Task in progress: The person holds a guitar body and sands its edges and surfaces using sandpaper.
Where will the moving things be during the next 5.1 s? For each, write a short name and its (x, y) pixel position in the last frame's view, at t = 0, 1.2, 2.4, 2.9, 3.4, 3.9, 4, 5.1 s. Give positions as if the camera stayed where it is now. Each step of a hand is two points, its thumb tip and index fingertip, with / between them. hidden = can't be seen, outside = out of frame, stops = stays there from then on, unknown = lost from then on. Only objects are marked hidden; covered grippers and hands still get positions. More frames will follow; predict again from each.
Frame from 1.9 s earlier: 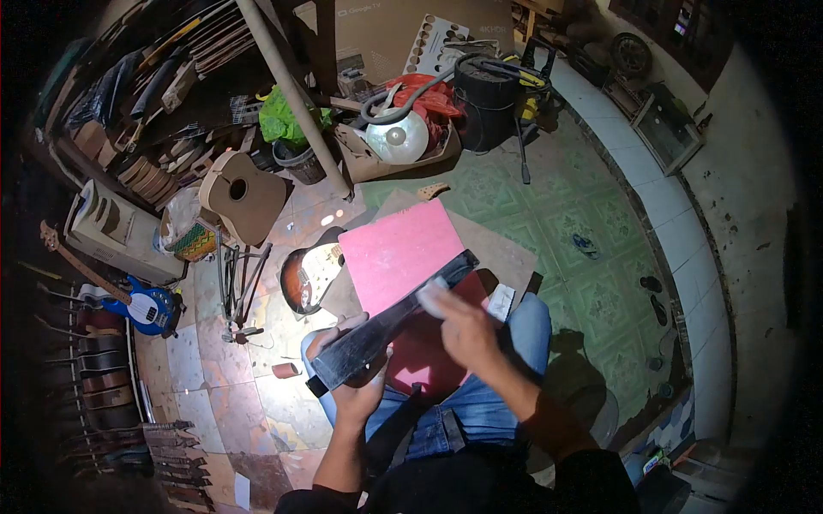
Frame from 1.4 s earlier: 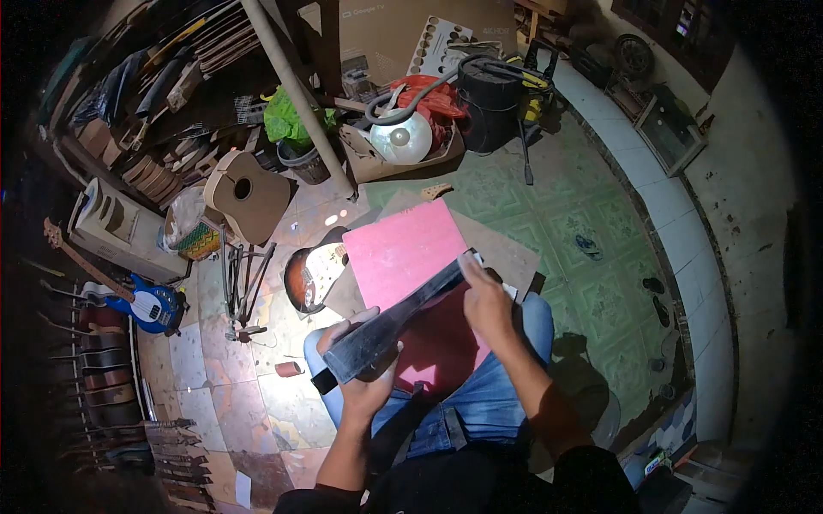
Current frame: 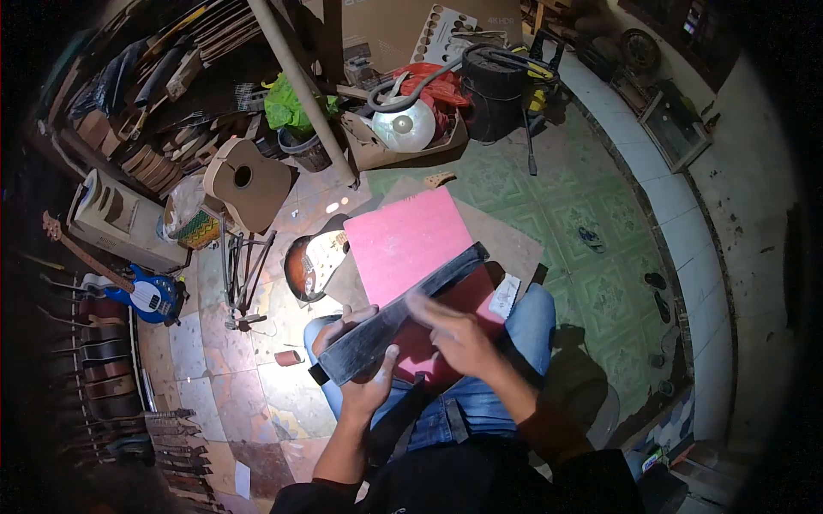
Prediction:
pale sandpaper piece: (417, 302) (454, 264) (455, 270) (433, 289) (463, 272) (436, 291) (446, 289) (376, 343)
left hand: (397, 345)/(340, 322) (377, 351)/(320, 326) (381, 358)/(324, 331) (387, 355)/(331, 334) (383, 356)/(328, 334) (394, 355)/(336, 333) (392, 355)/(332, 332) (373, 392)/(344, 326)
right hand: (443, 332)/(411, 301) (463, 296)/(444, 263) (466, 294)/(448, 269) (450, 316)/(427, 291) (477, 295)/(463, 265) (451, 320)/(430, 291) (462, 309)/(444, 283) (412, 362)/(373, 335)

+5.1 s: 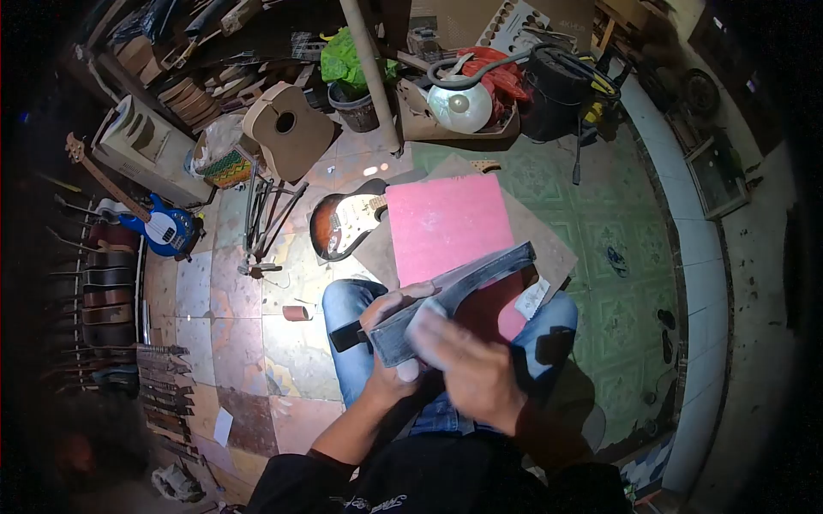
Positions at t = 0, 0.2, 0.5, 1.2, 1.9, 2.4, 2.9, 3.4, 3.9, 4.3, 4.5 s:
pale sandpaper piece: (426, 323) (436, 311) (444, 308) (430, 334) (479, 314) (455, 328) (473, 312) (463, 316) (451, 339) (470, 307) (440, 328)
left hand: (415, 375)/(393, 297) (427, 367)/(399, 294) (429, 367)/(405, 294) (433, 365)/(408, 292) (418, 363)/(399, 292) (436, 361)/(408, 288) (432, 361)/(405, 287) (434, 357)/(413, 289) (440, 354)/(417, 291) (443, 351)/(416, 288) (444, 346)/(415, 285)
right hand: (456, 349)/(426, 314) (455, 352)/(427, 315) (462, 351)/(428, 319) (459, 364)/(422, 341) (473, 329)/(466, 286) (463, 363)/(447, 333) (474, 346)/(459, 309) (471, 352)/(455, 319) (471, 368)/(447, 337) (476, 344)/(455, 310) (457, 363)/(429, 334)

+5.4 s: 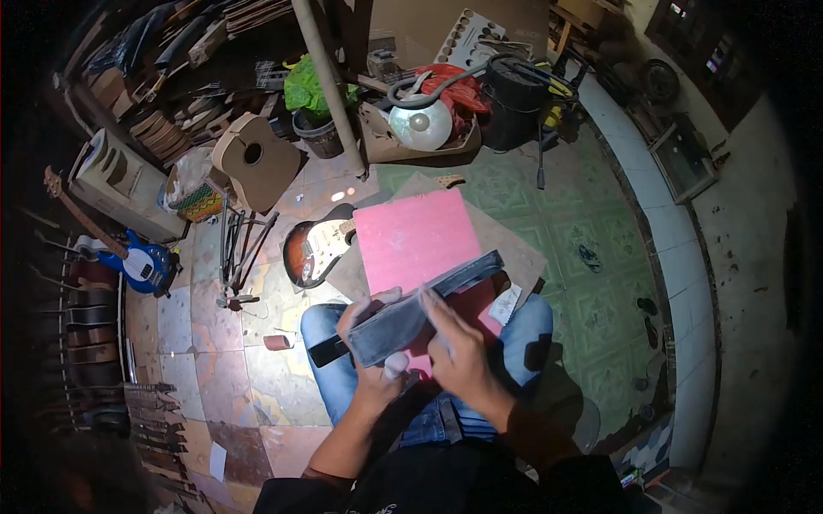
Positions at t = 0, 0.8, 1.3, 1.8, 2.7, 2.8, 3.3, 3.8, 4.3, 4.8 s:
black guitar body: (418, 306) (399, 301) (396, 300) (392, 303) (387, 304) (386, 303) (376, 304) (370, 309) (365, 309) (362, 309)
pale sandpaper piece: (427, 299) (472, 264) (478, 259) (488, 259) (482, 259) (482, 259) (484, 266) (461, 271) (457, 271) (473, 267)
left hand: (409, 360)/(359, 301) (367, 324)/(322, 307) (353, 320)/(308, 308) (351, 329)/(307, 312) (342, 326)/(298, 306) (339, 325)/(295, 306) (313, 327)/(279, 311) (298, 337)/(265, 316) (288, 337)/(262, 317) (281, 339)/(255, 319)
right hand: (439, 336)/(423, 292) (481, 293)/(471, 262) (484, 290)/(472, 258) (489, 281)/(481, 251) (487, 283)/(479, 250) (487, 288)/(478, 254) (489, 291)/(479, 255) (479, 302)/(465, 268) (476, 300)/(463, 265) (482, 294)/(468, 262)

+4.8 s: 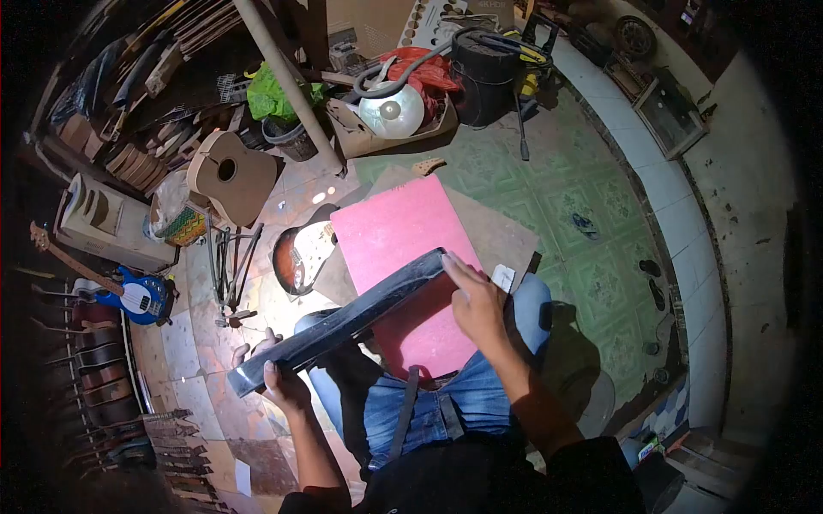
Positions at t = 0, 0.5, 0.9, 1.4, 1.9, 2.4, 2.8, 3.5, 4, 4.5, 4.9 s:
black guitar body: (342, 321) (342, 321) (342, 321) (342, 322) (344, 324) (343, 323) (342, 322) (346, 323) (353, 324) (352, 328) (358, 329)
pale sandpaper piece: (451, 262) (444, 267) (452, 262) (441, 271) (436, 274) (454, 261) (446, 259) (424, 264) (339, 323) (448, 271) (437, 284)
left hand: (266, 365)/(240, 346) (265, 364)/(243, 346) (264, 362)/(243, 346) (266, 363)/(244, 346) (269, 365)/(244, 346) (268, 365)/(243, 343) (263, 367)/(244, 348) (267, 369)/(245, 348) (280, 373)/(253, 354) (289, 376)/(278, 347) (296, 376)/(269, 351)
right hand: (465, 290)/(445, 258) (461, 293)/(442, 259) (462, 289)/(444, 259) (459, 295)/(438, 268) (457, 304)/(437, 273) (464, 290)/(451, 258) (455, 286)/(443, 251) (441, 290)/(418, 262) (363, 351)/(332, 329) (457, 301)/(442, 268) (450, 317)/(432, 285)

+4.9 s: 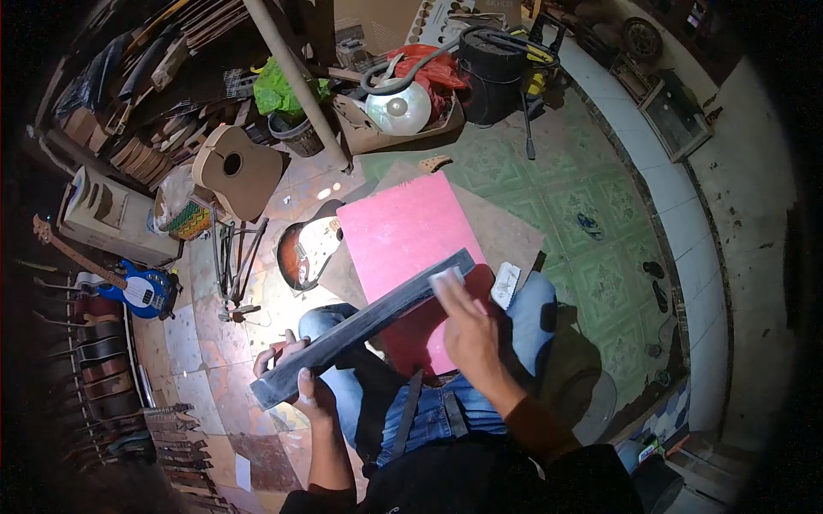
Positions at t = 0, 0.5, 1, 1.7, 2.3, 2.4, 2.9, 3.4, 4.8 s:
black guitar body: (365, 324) (367, 325) (368, 325) (365, 323) (383, 300) (405, 282) (469, 276) (461, 281) (480, 247)
pale sandpaper piece: (445, 280) (464, 270) (469, 269) (494, 246) (496, 212) (535, 193) (525, 186) (458, 221) (463, 277)
left hand: (302, 371)/(275, 346) (314, 372)/(273, 349) (314, 373)/(274, 351) (298, 369)/(269, 349) (274, 356)/(264, 326) (284, 334)/(292, 309) (391, 307)/(420, 304) (450, 333)/(404, 304) (458, 311)/(431, 268)
right hand: (458, 313)/(440, 281) (469, 307)/(455, 271) (477, 308)/(462, 270) (491, 258)/(492, 239) (517, 221)/(499, 227) (554, 204)/(535, 209) (549, 198)/(538, 210) (462, 241)/(479, 243) (484, 310)/(454, 287)

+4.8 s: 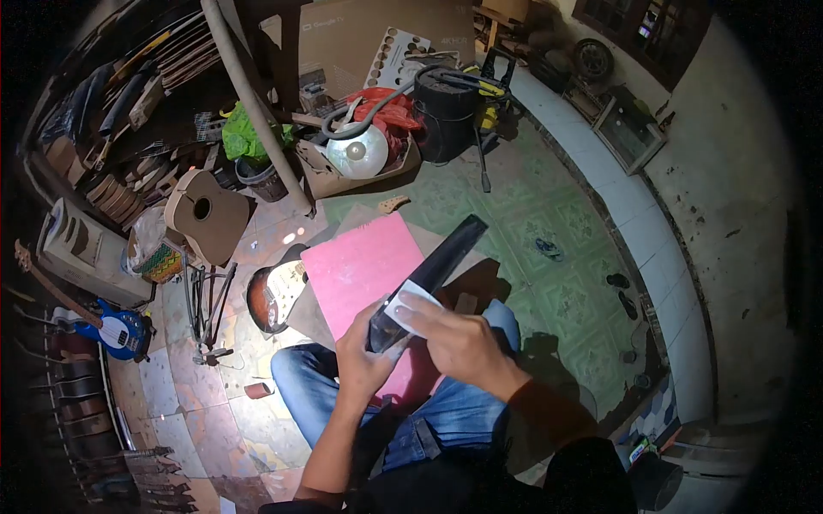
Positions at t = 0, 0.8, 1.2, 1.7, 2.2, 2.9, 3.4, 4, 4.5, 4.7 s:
black guitar body: (426, 278) (416, 269) (408, 269) (403, 266) (410, 268) (415, 269) (414, 269) (434, 274) (424, 284) (422, 283)
pale sandpaper piece: (410, 305) (419, 274) (432, 240) (458, 221) (416, 268) (442, 297) (462, 273) (420, 292) (455, 239) (427, 273)
left hand: (411, 336)/(383, 300) (399, 323)/(373, 293) (390, 313)/(365, 286) (386, 310)/(359, 281) (392, 316)/(366, 289) (392, 320)/(366, 293) (392, 322)/(365, 292) (409, 338)/(383, 302) stops
right hand: (432, 332)/(402, 313) (444, 294)/(419, 271) (444, 274)/(424, 245) (458, 252)/(451, 214) (440, 301)/(410, 275) (464, 299)/(438, 250) (474, 274)/(455, 227) (454, 313)/(416, 293) (476, 264)/(451, 239) (449, 307)/(414, 283)

